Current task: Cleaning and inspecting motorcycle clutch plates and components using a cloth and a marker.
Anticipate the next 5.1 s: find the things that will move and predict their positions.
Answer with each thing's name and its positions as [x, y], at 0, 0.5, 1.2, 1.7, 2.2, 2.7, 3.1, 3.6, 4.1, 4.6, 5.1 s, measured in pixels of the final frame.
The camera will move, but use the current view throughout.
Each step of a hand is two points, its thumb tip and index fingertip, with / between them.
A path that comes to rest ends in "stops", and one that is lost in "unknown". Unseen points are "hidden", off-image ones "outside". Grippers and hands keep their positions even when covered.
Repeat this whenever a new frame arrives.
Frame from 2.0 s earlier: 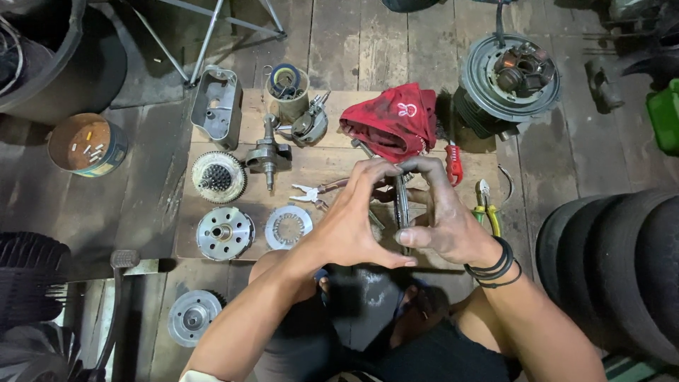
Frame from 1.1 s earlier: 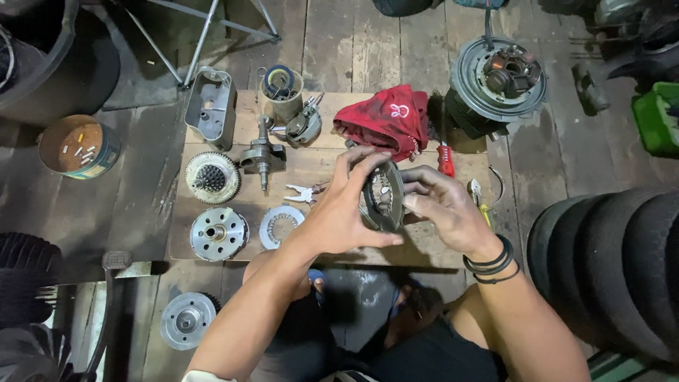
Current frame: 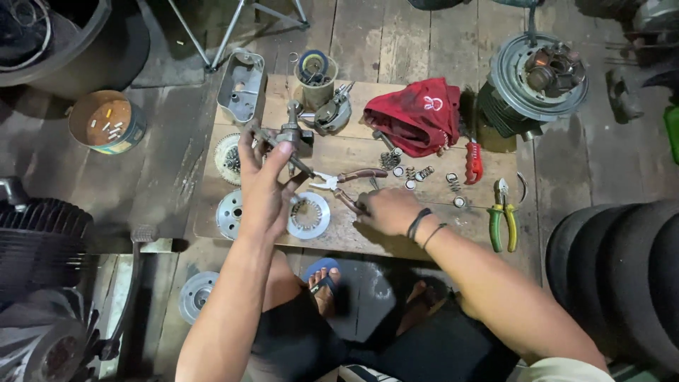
dark clutch friction ring: [282, 152] [258, 151] [209, 163] [187, 172] [219, 164] [354, 173] [404, 181] [381, 179] [172, 260] [104, 280] [153, 266]
inner-toothed metal clutch plate: [285, 151] [261, 150] [211, 161] [189, 170] [221, 162] [357, 171] [407, 180] [384, 177] [175, 255] [106, 275] [156, 261]
slim pale-handled blade tool: [375, 184] [375, 184] [375, 184] [375, 184] [375, 184] [375, 184] [375, 184] [375, 184] [375, 184] [375, 184] [375, 221]
left hand: [294, 138]/[255, 121] [259, 134]/[229, 130] [195, 149]/[180, 145] [170, 159]/[158, 153] [210, 149]/[192, 139] [366, 172]/[339, 136] [420, 173]/[392, 144] [387, 171]/[360, 150] [147, 257]/[150, 251] [75, 286]/[71, 258] [128, 266]/[125, 246]
right hand: [362, 220]/[363, 209] [357, 216]/[361, 203] [360, 179]/[362, 174] [341, 179]/[345, 176] [355, 165]/[358, 161] [562, 205]/[561, 199] [659, 281]/[661, 266] [636, 301]/[631, 290] [521, 295]/[518, 275] [443, 217]/[443, 202] [395, 215]/[409, 208]

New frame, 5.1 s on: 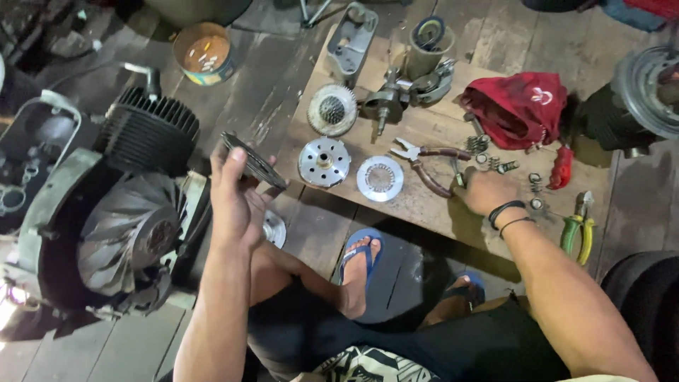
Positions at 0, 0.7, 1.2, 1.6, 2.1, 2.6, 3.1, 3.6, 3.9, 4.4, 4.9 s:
dark clutch friction ring: [253, 162] [428, 177] [466, 175] [454, 174] [450, 175] [448, 178] [448, 180] [451, 182] [452, 172] [467, 189] [465, 188]
inner-toothed metal clutch plate: [256, 159] [432, 176] [472, 173] [460, 173] [456, 174] [454, 177] [455, 179] [459, 181] [459, 171] [474, 188] [470, 189]
slim pale-handled blade tool: [458, 175] [505, 145] [526, 172] [502, 166] [502, 164] [499, 170] [503, 172] [499, 173] [536, 168] [532, 179] [512, 181]
left hand: [241, 152]/[230, 140] [450, 196]/[415, 126] [498, 212]/[462, 132] [476, 218]/[448, 124] [467, 217]/[452, 127] [456, 220]/[452, 128] [462, 220]/[456, 142] [469, 223]/[457, 139] [475, 212]/[445, 127] [488, 239]/[462, 143] [484, 235]/[460, 144]
right hand: [460, 189]/[473, 187] [496, 177]/[494, 162] [526, 201]/[521, 193] [504, 195]/[499, 190] [493, 196]/[494, 184] [483, 202]/[490, 193] [491, 202]/[485, 197] [496, 199]/[490, 192] [521, 197]/[520, 188] [512, 210]/[504, 210] [489, 208]/[497, 207]

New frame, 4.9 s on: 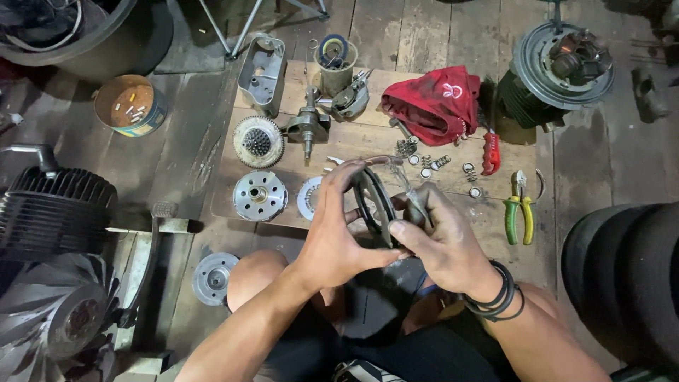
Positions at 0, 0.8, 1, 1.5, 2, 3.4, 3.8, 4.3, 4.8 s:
dark clutch friction ring: [372, 209] [325, 197] [316, 184] [324, 199] [338, 201] [322, 197] [327, 201] hidden hidden
inner-toothed metal clutch plate: [381, 207] [426, 192] [431, 190] [442, 199] [454, 193] [460, 166] [439, 161] [404, 173] [396, 170]
slim pale-handled blade tool: [412, 195] [500, 142] [512, 138] [525, 140] [544, 139] [557, 124] [534, 118] [486, 133] [454, 118]
left hand: [399, 253]/[358, 166] [282, 208]/[337, 148] [257, 179]/[334, 146] [256, 193]/[334, 172] [297, 185]/[349, 181] [312, 183]/[309, 174] [328, 181]/[324, 171] [384, 183]/[367, 147] [350, 155]/[359, 151]
right hand: [405, 222]/[416, 218] [478, 173]/[478, 178] [488, 176]/[483, 154] [498, 173]/[501, 153] [514, 171]/[514, 155] [518, 141]/[526, 150] [497, 130]/[502, 143] [463, 157]/[461, 149] [440, 139]/[435, 127]

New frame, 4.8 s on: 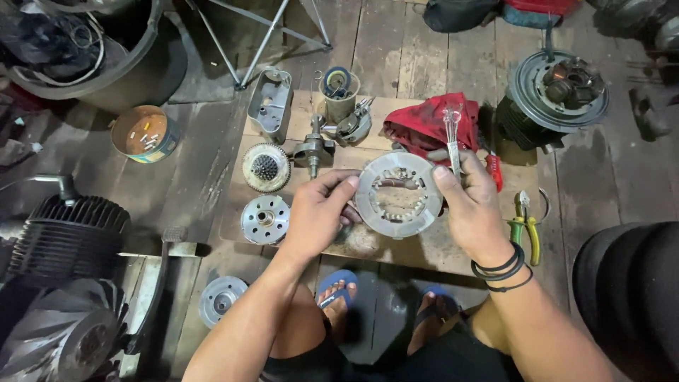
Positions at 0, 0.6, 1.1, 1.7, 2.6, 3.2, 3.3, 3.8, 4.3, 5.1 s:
inner-toothed metal clutch plate: [399, 194] [411, 170] [417, 176] [401, 170] [400, 170] [408, 166] [409, 166] [414, 162] [419, 168] [407, 177]
slim pale-handled blade tool: [453, 145] [465, 123] [455, 123] [453, 132] [429, 155] [465, 130] [475, 126] [454, 127] [475, 137] [463, 150]
left hand: [354, 181]/[363, 177] [377, 177]/[375, 149] [396, 200]/[394, 158] [400, 202]/[388, 152] [397, 198]/[385, 153] [379, 188]/[377, 151] [376, 185]/[376, 150] [381, 191]/[389, 162] [401, 206]/[410, 195] [385, 197]/[364, 154]
right hand: [440, 165]/[434, 153] [451, 143]/[445, 132] [447, 141]/[438, 132] [445, 152]/[436, 151] [418, 173]/[421, 171] [451, 151]/[453, 151] [460, 148]/[461, 147] [455, 146]/[448, 140] [457, 159]/[451, 147] [444, 162]/[445, 153]

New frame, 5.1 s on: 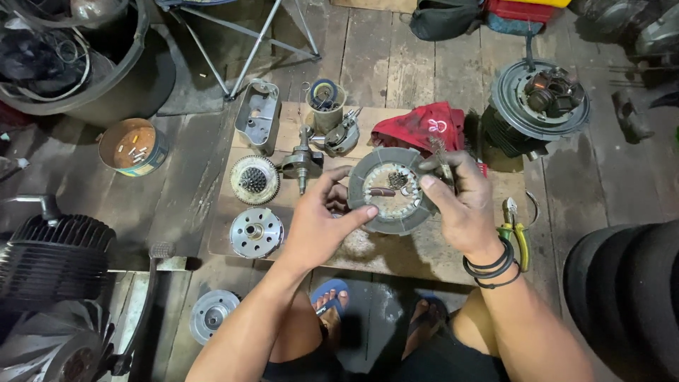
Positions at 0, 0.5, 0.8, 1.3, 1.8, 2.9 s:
inner-toothed metal clutch plate: [390, 191] [387, 188] [390, 186] [394, 184] [393, 184] [375, 196]
slim pale-handled blade tool: [443, 163] [437, 163] [434, 156] [438, 150] [438, 152] [428, 170]
left hand: [368, 212]/[347, 169] [345, 184]/[349, 171] [359, 199]/[351, 171] [369, 211]/[358, 162] [368, 206]/[356, 162] [360, 181]/[353, 158]
right hand: [426, 175]/[427, 167] [421, 175]/[421, 165] [427, 170]/[426, 160] [427, 163]/[426, 153] [423, 165]/[425, 155] [409, 180]/[418, 170]

